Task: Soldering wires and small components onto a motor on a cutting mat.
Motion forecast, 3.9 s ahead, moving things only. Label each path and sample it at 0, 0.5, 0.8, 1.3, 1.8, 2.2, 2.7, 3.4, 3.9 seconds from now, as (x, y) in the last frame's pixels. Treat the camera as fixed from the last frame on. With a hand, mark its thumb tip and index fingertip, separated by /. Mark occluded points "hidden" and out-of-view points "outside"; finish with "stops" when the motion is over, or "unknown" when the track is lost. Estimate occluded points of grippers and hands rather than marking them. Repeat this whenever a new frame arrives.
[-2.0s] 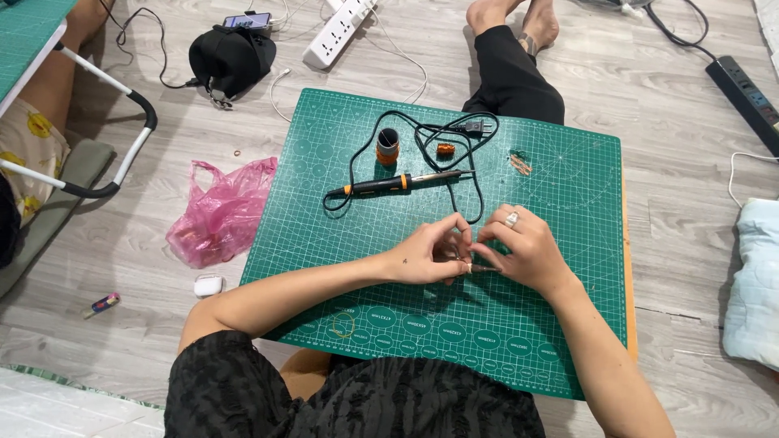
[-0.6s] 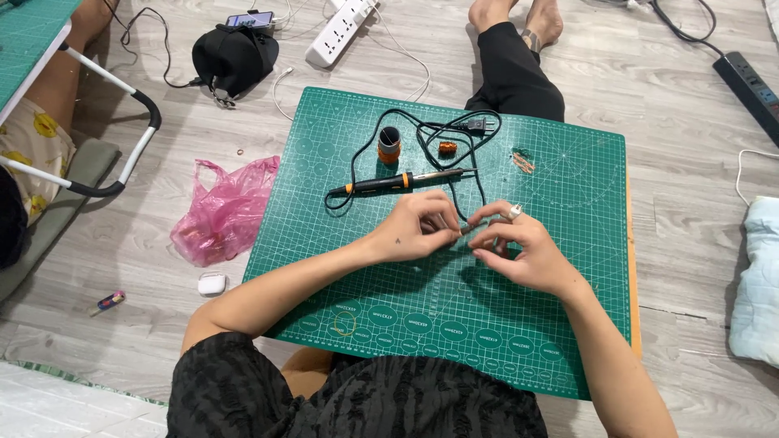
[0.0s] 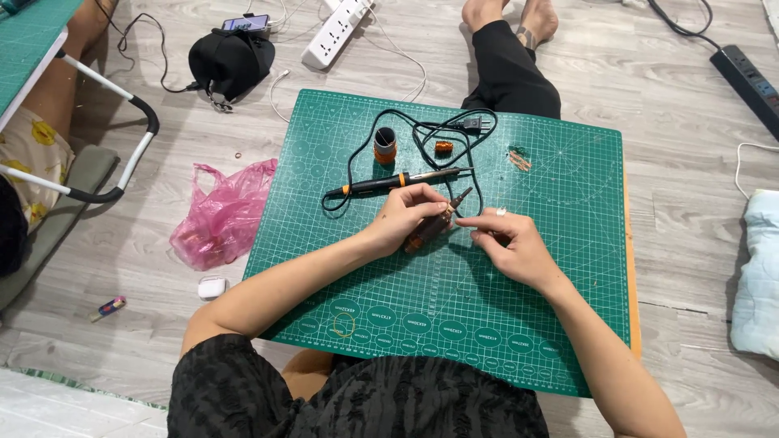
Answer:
left hand: (445, 205)/(448, 203) (454, 213)/(451, 208) (449, 209)/(447, 206) (432, 200)/(443, 202) (447, 216)/(454, 209) (449, 218)/(458, 211) (445, 216)/(457, 211) (448, 220)/(458, 214) (451, 222)/(458, 217)
right hand: (475, 233)/(458, 224) (476, 232)/(458, 235) (470, 237)/(458, 237) (473, 236)/(469, 236) (478, 232)/(471, 225) (481, 226)/(473, 225) (488, 227)/(483, 230) (513, 231)/(509, 236) (534, 237)/(528, 241)

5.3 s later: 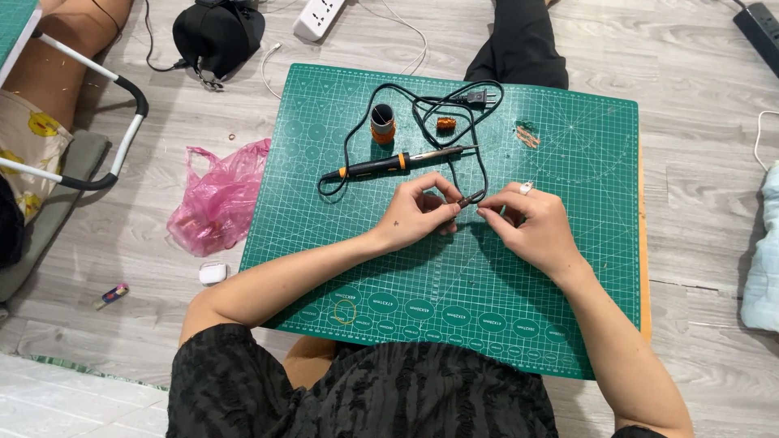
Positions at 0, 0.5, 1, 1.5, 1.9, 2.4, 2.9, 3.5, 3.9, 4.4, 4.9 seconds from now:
brown-handled screwdriver wrapped with wire: (450, 211) (450, 212) (449, 213) (446, 214) (445, 216) (446, 215) (446, 218) (447, 220) (451, 230) (449, 220) (449, 220)
left hand: (456, 206)/(459, 198) (451, 206)/(461, 199) (451, 207)/(458, 204) (451, 207)/(461, 200) (449, 206)/(458, 204) (448, 206)/(452, 206) (446, 207)/(453, 209) (449, 211)/(456, 211) (454, 224)/(466, 220) (451, 210)/(457, 211) (450, 211)/(456, 211)
right hand: (490, 209)/(483, 207) (484, 205)/(481, 208) (471, 205)/(473, 208) (473, 206)/(467, 211) (461, 211)/(459, 210) (463, 227)/(470, 214) (462, 232)/(475, 196) (471, 234)/(472, 200) (472, 234)/(464, 222) (472, 227)/(462, 226) (470, 221)/(468, 231)

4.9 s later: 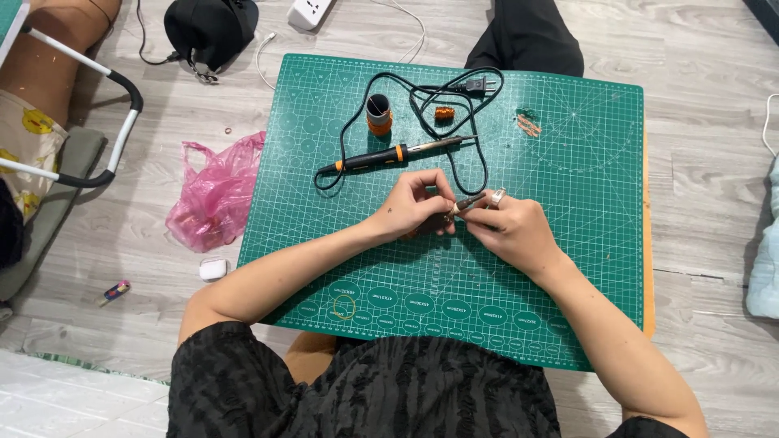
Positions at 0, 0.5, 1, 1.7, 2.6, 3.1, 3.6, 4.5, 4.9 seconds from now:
brown-handled screwdriver wrapped with wire: (448, 212) (448, 217) (452, 226) (454, 238) (442, 203) (438, 199) (454, 221) (456, 235) (458, 230)
left hand: (450, 202)/(455, 202) (452, 209)/(460, 207) (457, 219)/(465, 218) (456, 231)/(473, 195) (447, 192)/(453, 177) (440, 184)/(446, 181) (459, 214)/(464, 210) (462, 229)/(466, 231) (460, 227)/(466, 200)
right hand: (469, 213)/(467, 223) (471, 216)/(464, 217) (475, 218)/(463, 216) (480, 205)/(484, 207) (477, 205)/(464, 209) (478, 217)/(455, 216) (488, 220)/(470, 213) (480, 208)/(473, 203) (486, 194)/(513, 205)

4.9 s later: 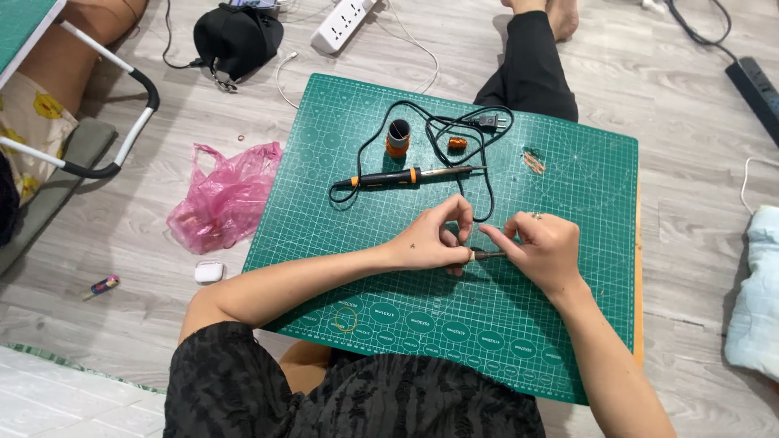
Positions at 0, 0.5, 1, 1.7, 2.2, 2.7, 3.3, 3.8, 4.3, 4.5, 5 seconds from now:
brown-handled screwdriver wrapped with wire: (461, 254) (460, 260) (461, 260) (459, 251) (454, 239) (452, 230) (453, 232) (460, 244) (465, 265) stops
left hand: (464, 252)/(472, 227) (461, 256)/(483, 213) (460, 255)/(485, 226) (459, 244)/(474, 232) (455, 231)/(464, 232) (453, 221)/(460, 222) (454, 221)/(462, 221) (462, 238)/(468, 236) (471, 261)/(473, 265) (469, 259)/(471, 264) (469, 254)/(472, 260)
right hand: (490, 223)/(514, 235) (483, 227)/(509, 240) (485, 225)/(511, 238) (490, 225)/(520, 243) (481, 253)/(499, 263) (484, 242)/(465, 233) (486, 245)/(466, 245) (488, 244)/(471, 241) (480, 249)/(472, 249) (477, 247)/(471, 245) (478, 242)/(472, 242)

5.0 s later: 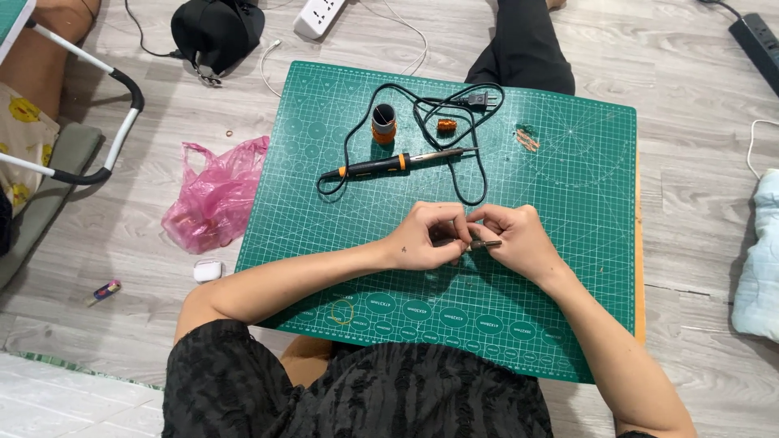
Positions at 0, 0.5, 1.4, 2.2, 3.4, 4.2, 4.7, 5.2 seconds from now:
brown-handled screwdriver wrapped with wire: (459, 246) (459, 244) (460, 250) (449, 243) (444, 233) (440, 226) (442, 230) (448, 237)
left hand: (463, 240)/(466, 246) (462, 240)/(465, 213) (461, 246)/(480, 231) (457, 233)/(465, 228) (448, 218)/(461, 196) (445, 209)/(451, 207) (449, 213)/(454, 215) (455, 225)/(461, 223)
right hand: (473, 227)/(466, 227) (470, 223)/(496, 226) (490, 201)/(523, 212) (484, 210)/(487, 212) (474, 227)/(505, 239) (468, 217)/(492, 241) (465, 226)/(495, 241) (474, 233)/(493, 236)

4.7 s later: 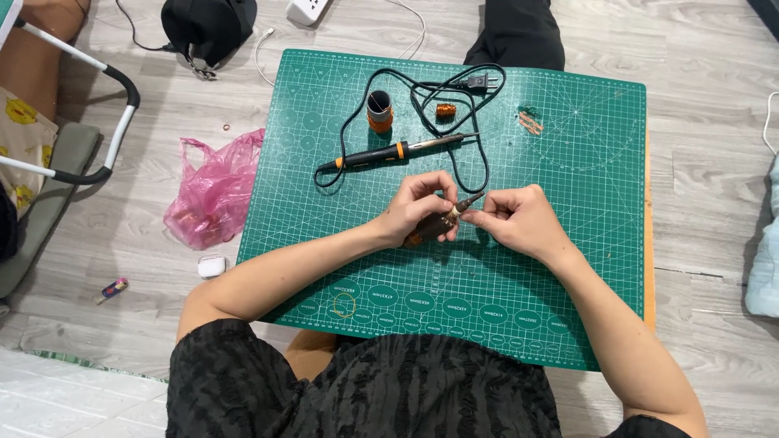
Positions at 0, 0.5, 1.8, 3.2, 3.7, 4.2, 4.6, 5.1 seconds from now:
brown-handled screwdriver wrapped with wire: (442, 220) (448, 227) (460, 236) (449, 205) (450, 207) (456, 222) stops
left hand: (448, 203)/(454, 204) (454, 215)/(461, 212) (465, 233)/(477, 204) (454, 195)/(453, 187) (455, 199)/(455, 188) (463, 216)/(475, 201) (466, 222)/(481, 212) (472, 244)/(473, 216)
right hand: (465, 216)/(496, 230) (475, 223)/(494, 225) (468, 213)/(474, 211) (488, 212)/(462, 209) (488, 216)/(467, 217) (486, 222)/(469, 227) (480, 224)/(468, 214) (481, 221)/(472, 201)

